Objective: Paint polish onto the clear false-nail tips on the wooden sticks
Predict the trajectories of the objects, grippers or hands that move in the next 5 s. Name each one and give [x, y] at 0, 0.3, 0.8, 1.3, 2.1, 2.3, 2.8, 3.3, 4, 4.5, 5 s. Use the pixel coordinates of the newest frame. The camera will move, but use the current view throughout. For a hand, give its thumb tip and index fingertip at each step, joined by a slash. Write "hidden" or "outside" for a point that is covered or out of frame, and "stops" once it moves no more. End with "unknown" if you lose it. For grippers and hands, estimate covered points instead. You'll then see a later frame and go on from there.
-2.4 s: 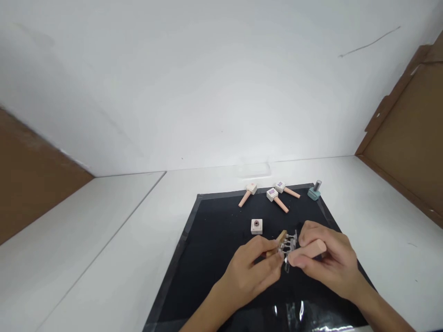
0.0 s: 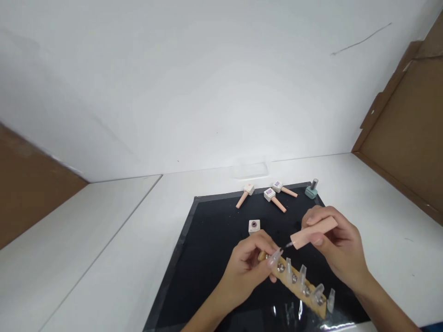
wooden stand with clear false-nail tips: [295, 281] [302, 293] [292, 295] [291, 293] [290, 294] [288, 294] [284, 295] [294, 299] [300, 303] [308, 305] [310, 306]
pink polish cap with brush: [312, 233] [306, 243] [311, 246] [315, 250] [311, 249] [313, 250] [323, 247] [316, 251] [317, 250] [313, 252] [312, 252]
left hand: [276, 260]/[274, 262] [278, 257]/[274, 262] [278, 257]/[272, 262] [277, 253]/[270, 261] [277, 249]/[270, 258] [277, 249]/[269, 258] [272, 250]/[268, 259] [282, 269]/[277, 274] [287, 275]/[280, 280] [298, 282]/[289, 289] [298, 285]/[294, 291]
right hand: [312, 235]/[309, 229] [307, 248]/[301, 244] [312, 254]/[306, 248] [302, 247]/[307, 257] [310, 251]/[304, 257] [305, 249]/[306, 260] [319, 250]/[314, 255] [320, 258]/[313, 255] [317, 248]/[317, 256] [309, 249]/[315, 257] [308, 247]/[315, 253]

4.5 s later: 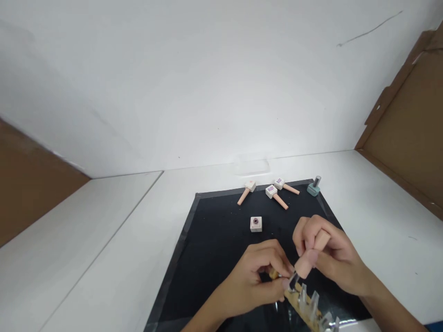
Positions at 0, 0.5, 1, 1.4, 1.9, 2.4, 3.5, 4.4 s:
wooden stand with clear false-nail tips: [305, 308] [306, 308] [306, 309] [308, 312] [309, 310] [303, 309] [287, 305] [293, 303]
pink polish cap with brush: [311, 255] [309, 255] [311, 254] [312, 252] [308, 257] [313, 256] [316, 246] [303, 246]
left hand: [295, 284]/[285, 290] [295, 286]/[290, 293] [296, 288]/[288, 296] [298, 293]/[294, 297] [297, 291]/[291, 301] [293, 288]/[280, 291] [278, 271]/[270, 276] [280, 267]/[272, 268]
right hand: [306, 253]/[313, 261] [305, 251]/[313, 257] [308, 248]/[312, 252] [299, 242]/[314, 252] [302, 250]/[308, 254] [313, 252]/[313, 254] [311, 245]/[316, 255] [304, 241]/[303, 249]

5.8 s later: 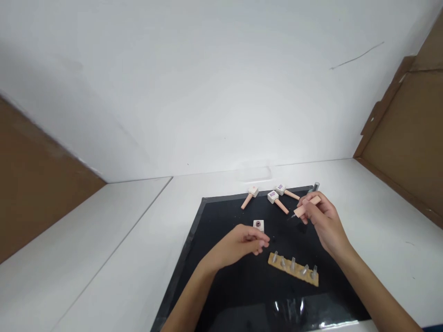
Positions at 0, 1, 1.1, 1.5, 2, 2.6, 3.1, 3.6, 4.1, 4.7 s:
pink polish cap with brush: [306, 207] [306, 206] [306, 207] [306, 207] [306, 207] [292, 218] [294, 219] [294, 223] [292, 228] [283, 229]
white square polish bottle with purple label: [258, 226] [258, 226] [258, 226] [258, 226] [258, 226] [264, 228] [264, 231] [265, 231] [265, 232] [258, 234]
left hand: [265, 246]/[270, 245] [248, 212]/[242, 228] [250, 216]/[246, 229] [250, 221]/[243, 228] [248, 232]/[256, 218] [266, 235]/[263, 225] [264, 237]/[269, 223] [263, 238]/[271, 221] [265, 240]/[272, 224] [266, 244]/[269, 223]
right hand: [301, 200]/[305, 204] [300, 201]/[304, 205] [300, 201]/[304, 205] [300, 201]/[304, 205] [300, 202]/[304, 206] [288, 217]/[288, 217] [293, 220]/[291, 218] [294, 224]/[290, 223] [296, 231]/[287, 235] [289, 234]/[283, 236]

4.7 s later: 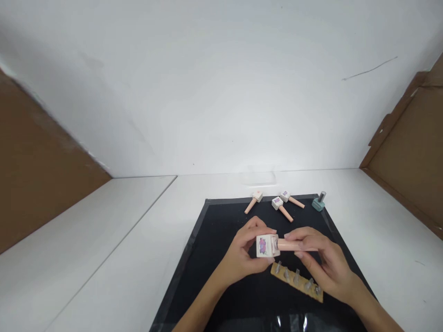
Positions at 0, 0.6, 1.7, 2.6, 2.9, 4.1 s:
pink polish cap with brush: [296, 245] [290, 248] [284, 243] [287, 238] [293, 234] [293, 235]
white square polish bottle with purple label: [267, 245] [264, 245] [271, 235] [270, 234] [271, 236] [272, 238]
left hand: [276, 258]/[279, 235] [270, 248]/[269, 251] [270, 234]/[276, 222] [274, 243]/[274, 221] [279, 244]/[275, 224] [283, 250]/[278, 227]
right hand: [301, 250]/[296, 253] [299, 253]/[285, 249] [287, 245]/[277, 241] [294, 241]/[283, 239] [297, 232]/[288, 236] [295, 229]/[287, 235]

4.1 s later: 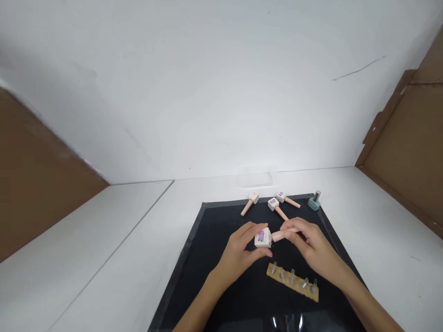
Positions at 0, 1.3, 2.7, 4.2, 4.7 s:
pink polish cap with brush: [283, 234] [268, 249] [273, 239] [289, 229] [292, 234]
white square polish bottle with purple label: [262, 238] [248, 236] [249, 234] [255, 229] [258, 231]
left hand: [273, 250]/[269, 227] [245, 236]/[252, 214] [242, 242]/[242, 228] [255, 215]/[259, 223] [267, 234]/[255, 228]
right hand: [284, 228]/[278, 235] [267, 234]/[267, 251] [270, 239]/[273, 241] [291, 233]/[293, 231] [299, 224]/[293, 233]

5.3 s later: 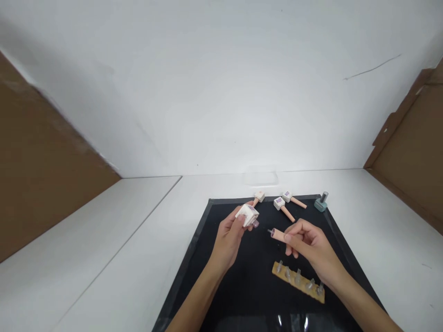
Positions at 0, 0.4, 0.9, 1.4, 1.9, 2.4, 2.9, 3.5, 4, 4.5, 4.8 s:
wooden stand with clear false-nail tips: [298, 281] [298, 281] [298, 281] [298, 281] [298, 281] [298, 281] [298, 281] [298, 281] [298, 281] [304, 289] [297, 263]
pink polish cap with brush: [282, 237] [278, 239] [275, 257] [274, 252] [275, 254] [276, 244] [295, 232] [301, 239] [303, 226] [302, 224] [308, 216]
white square polish bottle with purple label: [248, 217] [257, 223] [264, 237] [260, 235] [261, 236] [255, 222] [263, 226] [258, 238] stops
left hand: [247, 211]/[256, 206] [257, 224]/[262, 208] [262, 249]/[267, 227] [261, 249]/[267, 225] [260, 247]/[270, 226] [253, 227]/[256, 215] [268, 232]/[258, 225] [257, 245]/[255, 240] [258, 279]/[258, 264] [280, 288]/[280, 273] [293, 255]/[281, 247]
right hand: [282, 232]/[287, 240] [278, 234]/[284, 243] [272, 250]/[269, 252] [273, 242]/[267, 247] [273, 244]/[278, 261] [276, 234]/[271, 242] [296, 233]/[296, 231] [300, 246]/[305, 243] [298, 229]/[303, 222] [296, 228]/[302, 218] [303, 220]/[307, 215]

